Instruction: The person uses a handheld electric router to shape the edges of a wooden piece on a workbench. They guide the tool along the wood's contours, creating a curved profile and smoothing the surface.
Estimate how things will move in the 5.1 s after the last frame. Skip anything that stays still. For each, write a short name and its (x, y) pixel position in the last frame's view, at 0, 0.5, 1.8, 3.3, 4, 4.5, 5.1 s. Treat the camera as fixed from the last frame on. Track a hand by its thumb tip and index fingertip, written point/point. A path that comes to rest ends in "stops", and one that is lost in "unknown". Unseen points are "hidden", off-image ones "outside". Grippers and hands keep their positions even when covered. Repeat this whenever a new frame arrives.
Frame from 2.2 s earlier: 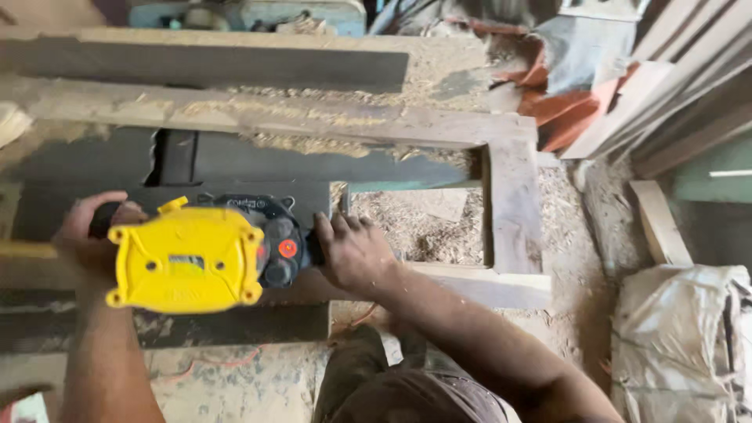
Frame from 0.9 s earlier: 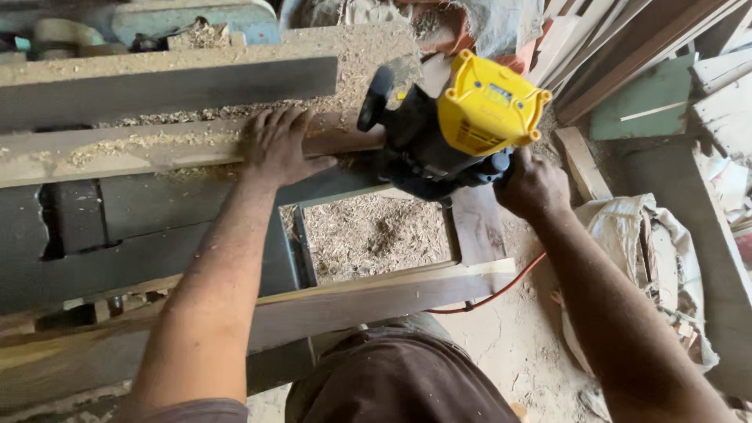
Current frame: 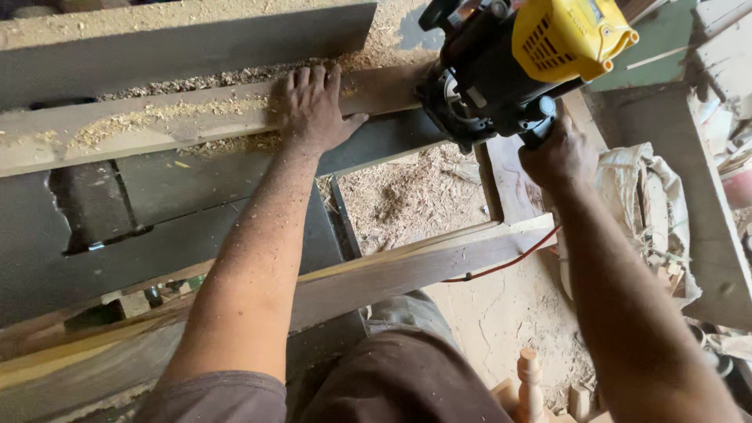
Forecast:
yellow and black electric router: (523, 65) (515, 68) (507, 56) (494, 64) (529, 60) (535, 58) (527, 55)
right hand: (532, 145)/(554, 130) (541, 127)/(560, 121) (529, 132)/(549, 121) (528, 118)/(539, 81) (550, 118)/(568, 109) (541, 139)/(561, 130) (533, 135)/(560, 129)

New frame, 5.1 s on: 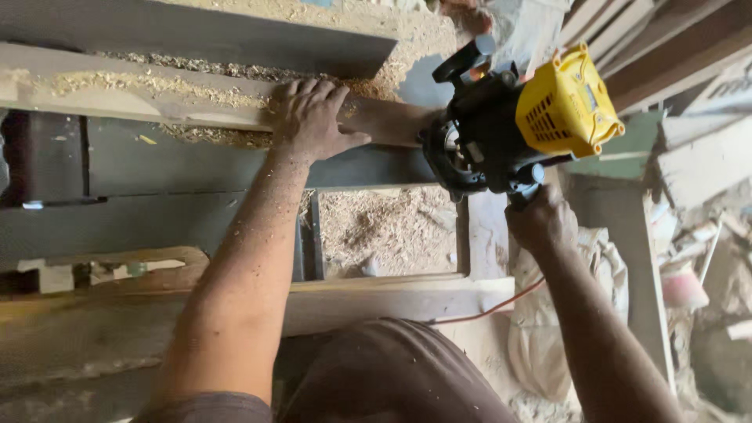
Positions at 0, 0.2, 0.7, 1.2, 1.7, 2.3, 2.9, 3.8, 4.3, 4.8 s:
yellow and black electric router: (521, 123) (522, 131) (519, 126) (517, 170) (518, 212) (513, 274) (520, 287) (496, 266) (610, 263) (601, 310)
left hand: (366, 139)/(341, 82) (465, 81)/(436, 36) (499, 52)/(481, 38) (498, 92)/(480, 76) (493, 132)/(470, 111) (498, 191)/(481, 172) (496, 208)/(489, 181) (461, 195)/(450, 167) (649, 295)/(667, 263) (644, 321)/(669, 291)
right hand: (512, 197)/(536, 197) (509, 195)/(542, 176) (502, 210)/(537, 205) (505, 246)/(539, 238) (506, 278)/(537, 273) (505, 331)/(532, 302) (503, 333)/(521, 321) (491, 298)/(495, 265) (507, 311)/(517, 281) (519, 315)/(532, 287)

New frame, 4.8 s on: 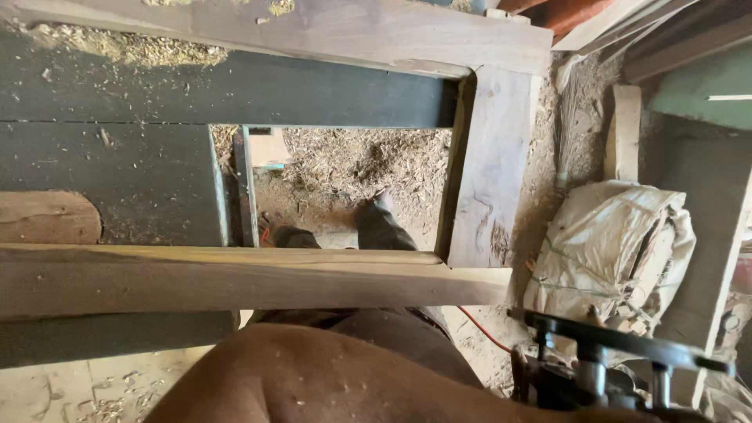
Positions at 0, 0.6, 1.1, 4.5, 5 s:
yellow and black electric router: (611, 370) (523, 110) (554, 110) (551, 281) (529, 276)
right hand: (502, 327)/(531, 294) (517, 226)/(562, 182) (516, 227)/(561, 220) (474, 371)/(497, 368) (461, 365)/(481, 377)

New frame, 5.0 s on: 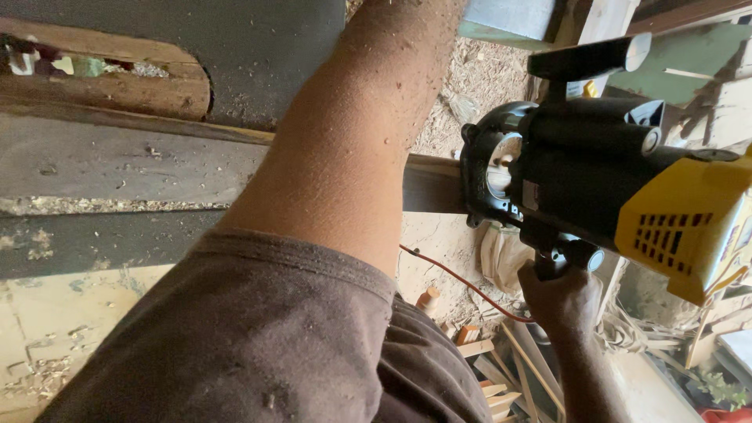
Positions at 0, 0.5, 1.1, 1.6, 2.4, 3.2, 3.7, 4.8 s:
yellow and black electric router: (605, 182) (576, 172) (578, 181) (700, 157) (581, 110) (579, 105) (534, 112) (405, 158)
right hand: (531, 263)/(546, 272) (508, 258)/(547, 240) (528, 256)/(550, 233) (668, 166)/(676, 128) (612, 127)/(628, 74) (615, 120)/(618, 72) (590, 124)/(595, 55) (490, 141)/(490, 41)

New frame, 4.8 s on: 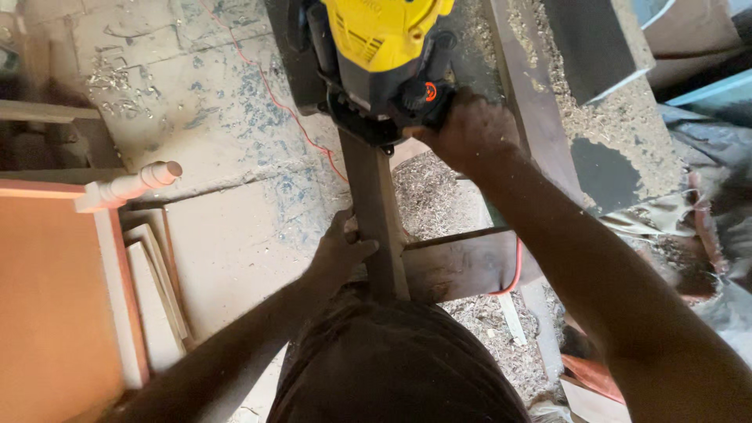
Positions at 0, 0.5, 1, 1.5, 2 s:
yellow and black electric router: (376, 59) (377, 45) (386, 93) (374, 67) (374, 50)
red power cord: (515, 268) (515, 268) (490, 281) (369, 230) (396, 181)
left hand: (374, 243)/(359, 206) (350, 245)/(352, 232) (420, 322)/(420, 313) (291, 242)/(283, 220) (316, 95)/(303, 89)
right hand: (409, 136)/(463, 107) (391, 88)/(452, 50) (430, 99)/(450, 66) (404, 94)/(453, 46) (393, 100)/(450, 22)

